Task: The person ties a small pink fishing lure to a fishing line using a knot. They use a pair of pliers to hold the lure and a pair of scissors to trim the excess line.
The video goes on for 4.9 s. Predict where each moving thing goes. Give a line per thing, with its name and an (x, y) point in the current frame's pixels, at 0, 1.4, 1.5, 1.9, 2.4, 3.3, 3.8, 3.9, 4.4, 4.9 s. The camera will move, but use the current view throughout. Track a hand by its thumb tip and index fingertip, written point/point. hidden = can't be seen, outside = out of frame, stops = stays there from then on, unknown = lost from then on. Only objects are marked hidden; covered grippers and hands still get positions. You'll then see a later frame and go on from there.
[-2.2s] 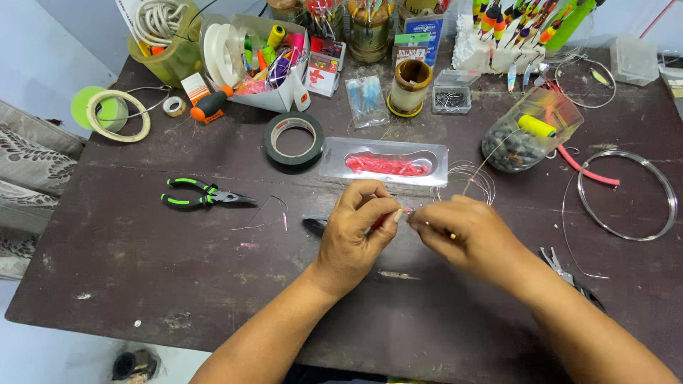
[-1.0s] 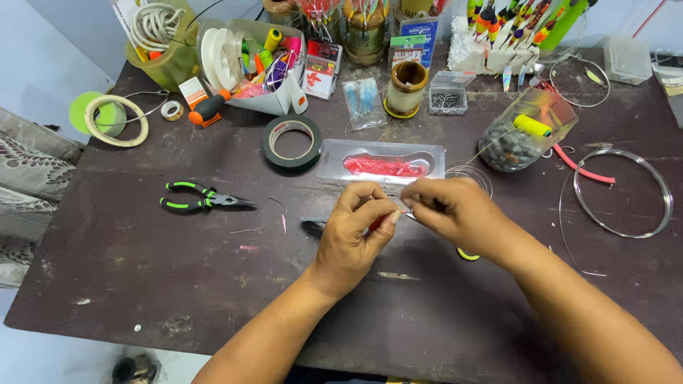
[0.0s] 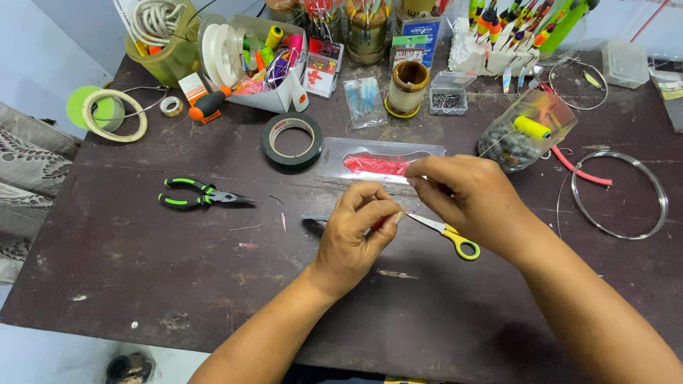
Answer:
thin yellow thread: (408, 177) (395, 180) (396, 191) (402, 230) (400, 198) (398, 225) (398, 186) (398, 197) (399, 231) (394, 186)
right hand: (413, 178)/(402, 175) (404, 188)/(393, 184) (404, 197)/(397, 195) (404, 241)/(411, 246) (410, 200)/(399, 199) (403, 234)/(402, 236) (406, 192)/(399, 190) (403, 206)/(397, 205) (407, 237)/(407, 245) (404, 190)/(404, 198)

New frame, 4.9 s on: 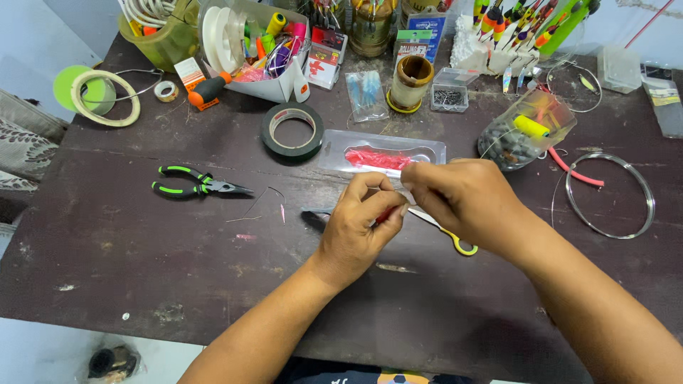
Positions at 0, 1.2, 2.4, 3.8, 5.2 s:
thin yellow thread: (403, 178) (409, 207) (411, 219) (412, 229) (418, 184)
right hand: (413, 182)/(413, 190) (416, 214)/(413, 221) (415, 227)/(408, 221) (418, 234)/(412, 233) (429, 190)/(421, 188)

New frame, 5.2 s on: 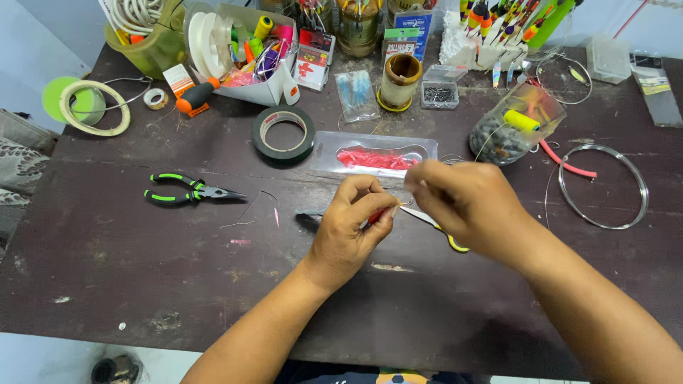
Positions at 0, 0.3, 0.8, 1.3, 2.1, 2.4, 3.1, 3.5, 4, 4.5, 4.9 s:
thin yellow thread: (407, 183) (397, 179) (413, 237) (404, 172) (407, 204) (399, 167) (418, 230) (408, 167) (403, 209) (408, 249) (421, 238)
right hand: (418, 190)/(409, 188) (408, 187)/(401, 186) (426, 244)/(411, 241) (416, 175)/(406, 175) (419, 208)/(407, 210) (411, 172)/(408, 177) (429, 233)/(423, 244) (418, 171)/(419, 179) (407, 219)/(403, 218) (417, 264)/(404, 252) (424, 242)/(434, 245)

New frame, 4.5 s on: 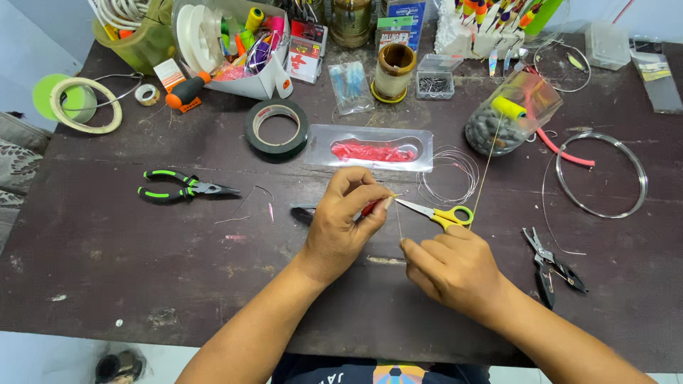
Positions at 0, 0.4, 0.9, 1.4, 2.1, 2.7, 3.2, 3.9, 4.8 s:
thin yellow thread: (401, 240) (412, 229) (397, 146) (396, 220) (417, 200) (396, 166) (403, 242) (397, 156) (402, 239)
right hand: (411, 255)/(398, 243) (415, 233)/(425, 236) (407, 148)/(409, 154) (401, 230)/(404, 235) (425, 208)/(423, 213) (405, 174)/(401, 179) (410, 257)/(408, 258) (405, 163)/(408, 172) (412, 254)/(401, 246)

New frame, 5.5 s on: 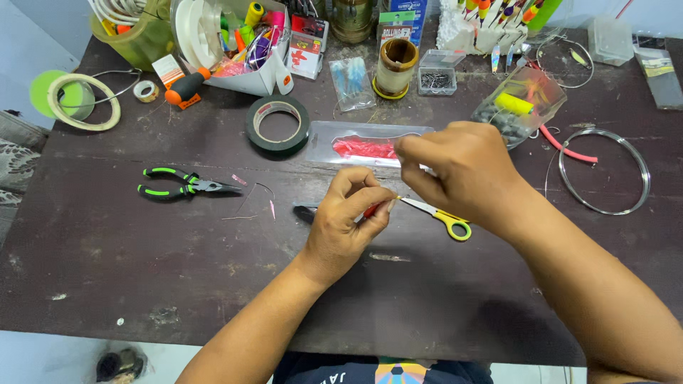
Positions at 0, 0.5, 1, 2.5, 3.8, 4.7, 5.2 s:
thin yellow thread: (397, 149) (395, 190) (409, 226) (407, 240) (402, 217) (421, 200) (405, 130)
right hand: (409, 156)/(411, 165) (397, 199)/(388, 197) (416, 236)/(408, 231) (413, 264)/(411, 247) (404, 228)/(396, 223) (420, 203)/(442, 212) (414, 133)/(418, 143)

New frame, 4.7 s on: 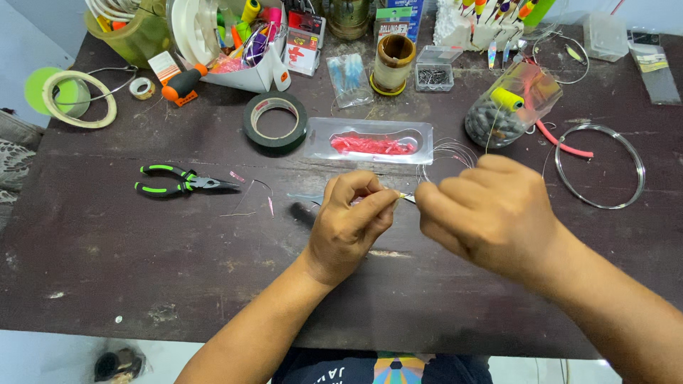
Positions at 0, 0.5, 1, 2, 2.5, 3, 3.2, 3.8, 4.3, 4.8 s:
thin yellow thread: (417, 193) (401, 125) (395, 203) (423, 163) (390, 120) (401, 228) (410, 247) (423, 149) (391, 161) (403, 239)
left hand: (391, 206)/(395, 195) (394, 204)/(399, 201) (385, 193)/(389, 188) (383, 193)/(387, 182) (381, 189)/(386, 185) (384, 189)/(389, 183) (385, 189)/(390, 183) (387, 196)/(393, 187) (385, 198)/(390, 190) (385, 191)/(389, 186)
right hand: (417, 196)/(438, 205) (411, 127)/(414, 137) (397, 217)/(395, 206) (438, 157)/(453, 179) (390, 121)/(395, 122) (404, 246)/(405, 239) (418, 262)/(416, 256) (437, 145)/(449, 166) (393, 170)/(387, 159) (406, 249)/(405, 245)

